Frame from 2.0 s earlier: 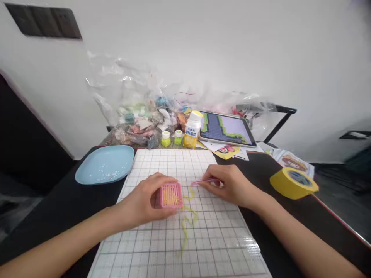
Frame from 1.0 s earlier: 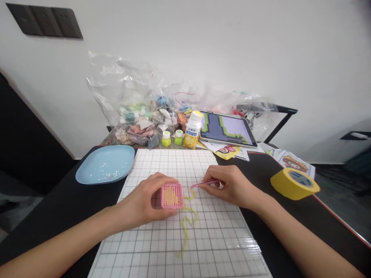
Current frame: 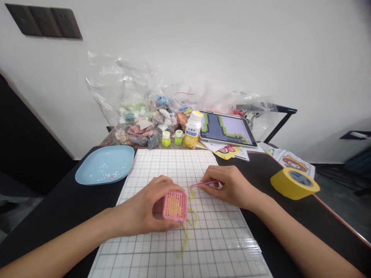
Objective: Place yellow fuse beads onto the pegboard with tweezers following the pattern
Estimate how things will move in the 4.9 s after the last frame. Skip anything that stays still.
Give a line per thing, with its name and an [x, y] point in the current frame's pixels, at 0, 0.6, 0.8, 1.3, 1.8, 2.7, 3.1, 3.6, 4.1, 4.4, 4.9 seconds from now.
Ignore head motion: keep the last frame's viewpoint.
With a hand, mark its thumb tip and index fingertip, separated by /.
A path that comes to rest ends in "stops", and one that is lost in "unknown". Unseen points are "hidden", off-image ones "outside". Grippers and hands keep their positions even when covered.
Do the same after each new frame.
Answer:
pink bead tray with yellow beads: [175, 205] [179, 206] [180, 206] [177, 198] [177, 199] [175, 195] [173, 197] [172, 196] [173, 197] [172, 202] [174, 203]
pink tweezers: [205, 183] [204, 183] [204, 183] [201, 182] [195, 185] [203, 178] [207, 181] [206, 181] stops
left hand: [178, 226]/[188, 197] [182, 228]/[192, 197] [183, 229]/[193, 197] [181, 216]/[186, 187] [180, 217]/[186, 187] [177, 211]/[183, 186] [176, 213]/[181, 186] [175, 209]/[180, 186] [175, 212]/[181, 187] [176, 219]/[183, 193] [178, 223]/[186, 194]
right hand: [200, 187]/[206, 186] [200, 186]/[204, 186] [200, 186]/[205, 186] [199, 185]/[200, 184] [195, 188]/[196, 186] [201, 180]/[202, 181] [201, 184]/[209, 185] [201, 185]/[210, 186] [200, 183]/[208, 185] stops

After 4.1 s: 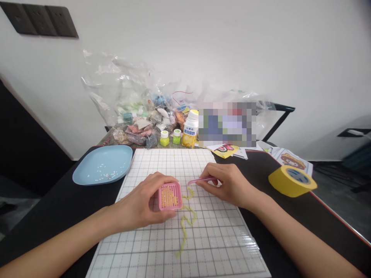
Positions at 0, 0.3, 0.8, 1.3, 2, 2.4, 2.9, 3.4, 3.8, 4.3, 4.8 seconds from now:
pink bead tray with yellow beads: [170, 196] [170, 201] [172, 202] [174, 203] [173, 198] stops
pink tweezers: [202, 180] [201, 181] [201, 181] [201, 181] [201, 179] [192, 186] [192, 187] [191, 187] [191, 187] [201, 179] [204, 180]
left hand: [173, 212]/[179, 186] [174, 218]/[181, 193] [176, 222]/[184, 193] [176, 224]/[187, 193] [177, 217]/[183, 189] [178, 217]/[184, 189] [179, 216]/[184, 189] [179, 216]/[184, 189] [179, 216]/[185, 189] [176, 214]/[182, 189] [177, 216]/[181, 191]
right hand: [198, 182]/[206, 184] [197, 183]/[203, 185] [196, 183]/[203, 184] [197, 184]/[202, 184] [197, 182]/[199, 182] [192, 190]/[192, 188] [191, 191]/[192, 189] [190, 191]/[191, 188] [191, 190]/[192, 188] [199, 181]/[201, 181] [200, 183]/[206, 184]

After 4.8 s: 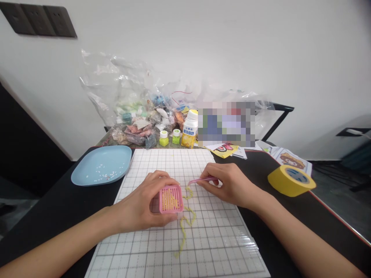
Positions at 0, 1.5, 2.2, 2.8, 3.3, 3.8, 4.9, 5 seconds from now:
pink tweezers: [203, 180] [202, 181] [200, 182] [200, 183] [200, 182] [200, 182] [194, 189] [194, 188]
left hand: [176, 216]/[180, 191] [175, 217]/[180, 192] [173, 220]/[181, 193] [175, 224]/[184, 194] [176, 224]/[185, 194] [177, 224]/[187, 194] [175, 213]/[181, 187] [175, 213]/[181, 187]
right hand: [199, 183]/[205, 184] [198, 184]/[204, 186] [197, 183]/[202, 185] [197, 186]/[201, 186] [197, 185]/[202, 185] [197, 185]/[200, 185] [192, 192]/[193, 191] [193, 192]/[194, 191]

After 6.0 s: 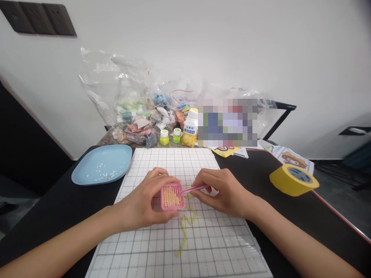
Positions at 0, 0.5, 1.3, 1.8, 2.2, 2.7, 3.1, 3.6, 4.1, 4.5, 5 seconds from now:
pink tweezers: [195, 188] [196, 187] [194, 189] [204, 175] [205, 177] [205, 179] [203, 180] [203, 180] [201, 180] [201, 182] [199, 182]
left hand: [176, 212]/[181, 187] [175, 211]/[181, 185] [174, 211]/[180, 185] [174, 207]/[178, 183] [173, 210]/[179, 186] [174, 216]/[180, 190] [174, 218]/[180, 191] [174, 218]/[181, 191] [175, 217]/[181, 191] [174, 217]/[180, 189] [173, 221]/[181, 190]
right hand: [193, 193]/[195, 192] [193, 192]/[195, 190] [192, 194]/[195, 193] [201, 178]/[204, 179] [201, 179]/[207, 181] [199, 181]/[206, 182] [198, 182]/[205, 183] [198, 182]/[205, 183] [197, 183]/[203, 183] stops

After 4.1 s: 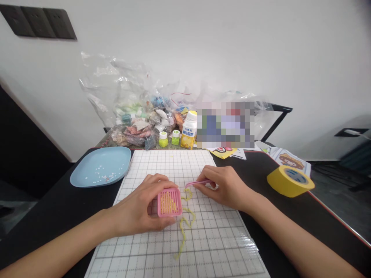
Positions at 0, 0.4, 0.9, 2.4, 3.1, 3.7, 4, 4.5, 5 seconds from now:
pink tweezers: [200, 182] [199, 184] [198, 184] [192, 191] [189, 192] [199, 181] [198, 183] stops
left hand: [173, 220]/[179, 193] [172, 219]/[179, 191] [172, 223]/[180, 192] [174, 219]/[181, 191] [173, 219]/[181, 193] [172, 220]/[180, 193] [172, 224]/[180, 194] [172, 226]/[182, 194] [172, 227]/[182, 194]
right hand: [196, 185]/[202, 185] [195, 187]/[202, 187] [193, 187]/[200, 188] [190, 195]/[192, 193] [187, 196]/[189, 193] [194, 183]/[198, 183] [194, 185]/[200, 186] stops

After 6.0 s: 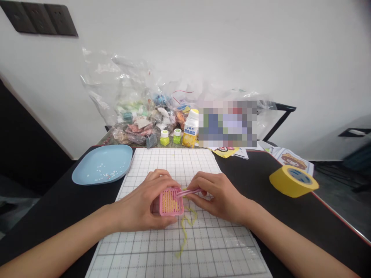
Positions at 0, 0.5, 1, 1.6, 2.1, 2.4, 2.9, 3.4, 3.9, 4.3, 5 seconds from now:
pink tweezers: [190, 192] [190, 193] [198, 179] [197, 183] [197, 183] [197, 183] [198, 181] [192, 190] [190, 192] [190, 193] [198, 182]
right hand: [189, 196]/[190, 193] [189, 197]/[191, 195] [196, 181]/[199, 182] [194, 185]/[199, 185] [194, 185]/[199, 185] [194, 185]/[198, 185] [195, 182]/[198, 182] [191, 194]/[193, 193] [190, 197]/[191, 194] [189, 197]/[190, 195] [195, 183]/[200, 185]

